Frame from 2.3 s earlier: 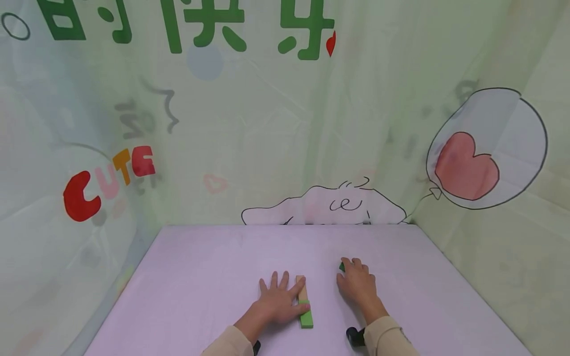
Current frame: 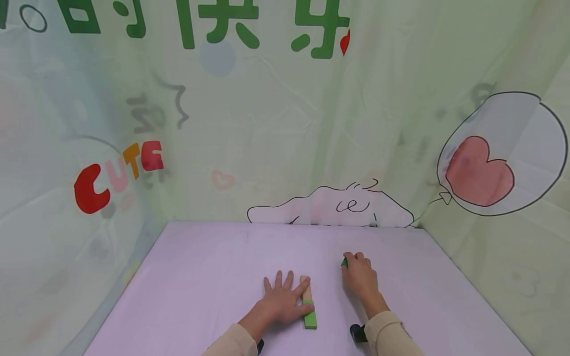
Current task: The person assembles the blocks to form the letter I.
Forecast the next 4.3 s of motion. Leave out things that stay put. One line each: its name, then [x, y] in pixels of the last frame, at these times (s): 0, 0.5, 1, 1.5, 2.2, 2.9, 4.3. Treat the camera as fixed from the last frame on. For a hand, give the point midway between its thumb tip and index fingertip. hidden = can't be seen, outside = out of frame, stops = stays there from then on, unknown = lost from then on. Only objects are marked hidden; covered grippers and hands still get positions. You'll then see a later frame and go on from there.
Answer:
small dark green cube block: [345, 262] [340, 259] [334, 257] [329, 256] [322, 256] [314, 255] [308, 261]
right hand: [358, 261] [353, 258] [347, 256] [341, 255] [334, 254] [326, 254] [318, 261]

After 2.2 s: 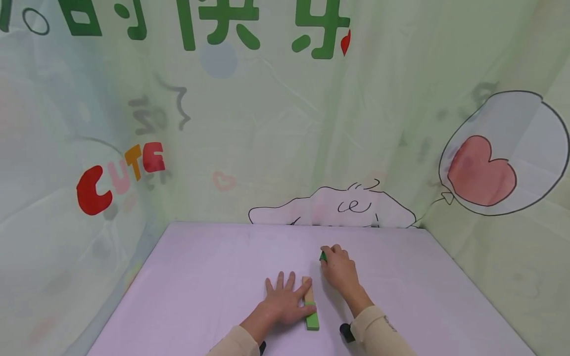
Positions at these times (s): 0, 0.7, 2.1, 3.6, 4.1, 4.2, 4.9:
small dark green cube block: [323, 256] [316, 256] [310, 261] [307, 265] stops
right hand: [335, 254] [327, 255] [320, 262] [317, 265] stops

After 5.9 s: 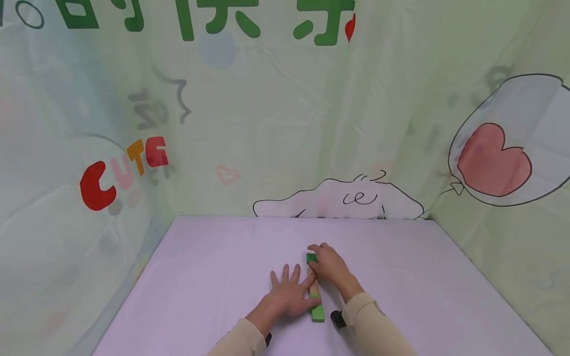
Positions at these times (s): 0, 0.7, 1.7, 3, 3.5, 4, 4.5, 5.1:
right hand: [323, 255] [327, 258] [326, 258] [329, 254] [329, 257] [328, 258] [331, 255] [336, 261]

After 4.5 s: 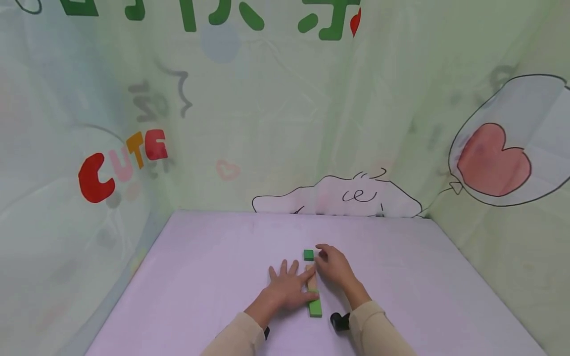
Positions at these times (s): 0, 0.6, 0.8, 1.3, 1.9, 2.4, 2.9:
right hand: [330, 252] [335, 258] [335, 259] stops

